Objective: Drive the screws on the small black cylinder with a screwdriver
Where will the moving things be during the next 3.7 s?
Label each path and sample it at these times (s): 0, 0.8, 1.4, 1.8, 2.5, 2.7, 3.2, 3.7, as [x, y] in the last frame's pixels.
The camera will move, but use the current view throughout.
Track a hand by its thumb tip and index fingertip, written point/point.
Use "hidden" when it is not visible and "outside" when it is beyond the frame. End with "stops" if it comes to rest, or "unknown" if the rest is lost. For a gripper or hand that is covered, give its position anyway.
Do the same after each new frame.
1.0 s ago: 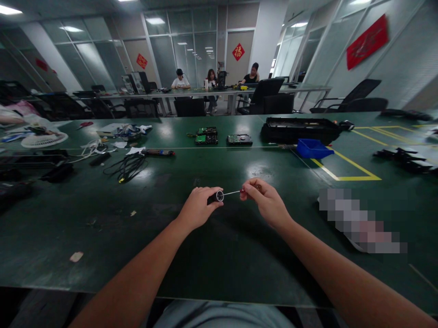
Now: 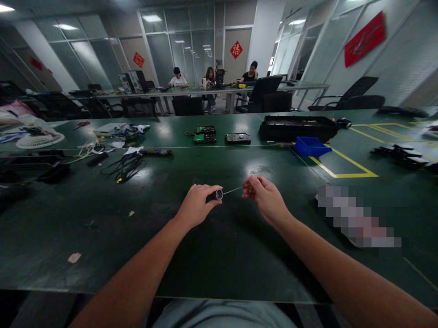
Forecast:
right hand: [250, 175]/[245, 183] [242, 186]/[239, 188] [245, 182]/[240, 193] [245, 181]/[240, 191] [243, 184]/[240, 188] [245, 179]/[241, 183] [252, 174]/[250, 179] [258, 171]/[253, 176]

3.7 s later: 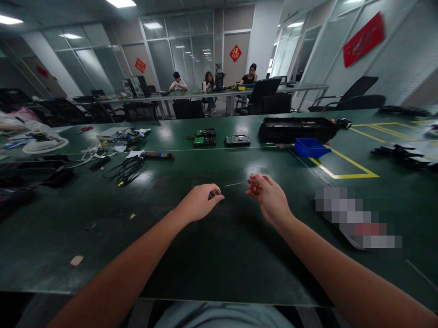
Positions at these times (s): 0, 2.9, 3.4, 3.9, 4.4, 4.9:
small black cylinder with silver rim: hidden hidden hidden [76, 193] [208, 188] [219, 197]

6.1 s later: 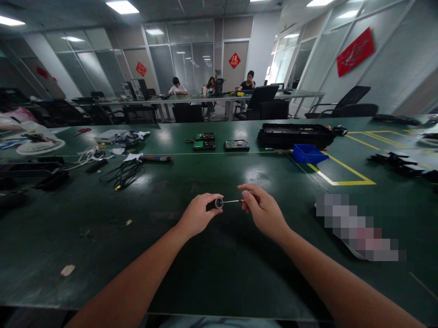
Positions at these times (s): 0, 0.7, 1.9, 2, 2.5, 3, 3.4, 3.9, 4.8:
right hand: [244, 193]/[236, 190] [241, 193]/[239, 199] [243, 192]/[241, 194] [245, 189]/[242, 192] [250, 183]/[246, 189] [245, 187]/[243, 194] [242, 196]/[239, 199] [243, 193]/[240, 200] [248, 184]/[245, 189]

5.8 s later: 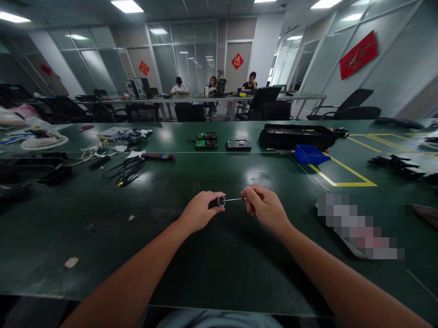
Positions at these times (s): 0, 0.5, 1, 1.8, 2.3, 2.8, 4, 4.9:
right hand: [244, 188]/[241, 196] [245, 190]/[241, 196] [244, 188]/[241, 194] [252, 179]/[248, 188] [252, 184]/[247, 190] [245, 190]/[241, 194] [243, 191]/[240, 194] [247, 190]/[243, 194]

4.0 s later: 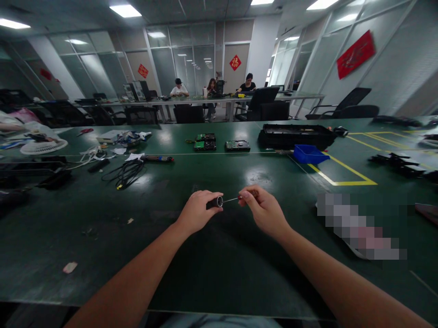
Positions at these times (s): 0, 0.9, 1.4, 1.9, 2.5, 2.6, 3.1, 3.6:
small black cylinder with silver rim: [216, 202] [217, 204] [218, 205] [218, 204] [208, 197] [213, 204] hidden hidden
left hand: [221, 208]/[224, 195] [222, 212]/[225, 199] [222, 213]/[225, 200] [222, 211]/[225, 200] [220, 198]/[220, 196] [225, 206]/[224, 207] [236, 222]/[232, 216] [235, 217]/[232, 218]
right hand: [242, 192]/[239, 196] [247, 191]/[242, 195] [247, 191]/[244, 196] [247, 189]/[246, 195] [249, 188]/[247, 193] stops

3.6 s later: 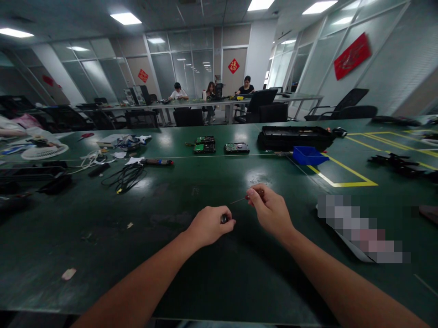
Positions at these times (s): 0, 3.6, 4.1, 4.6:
small screwdriver: [246, 198] [241, 204] stops
right hand: [249, 190]/[247, 195] [242, 196]/[240, 201] stops

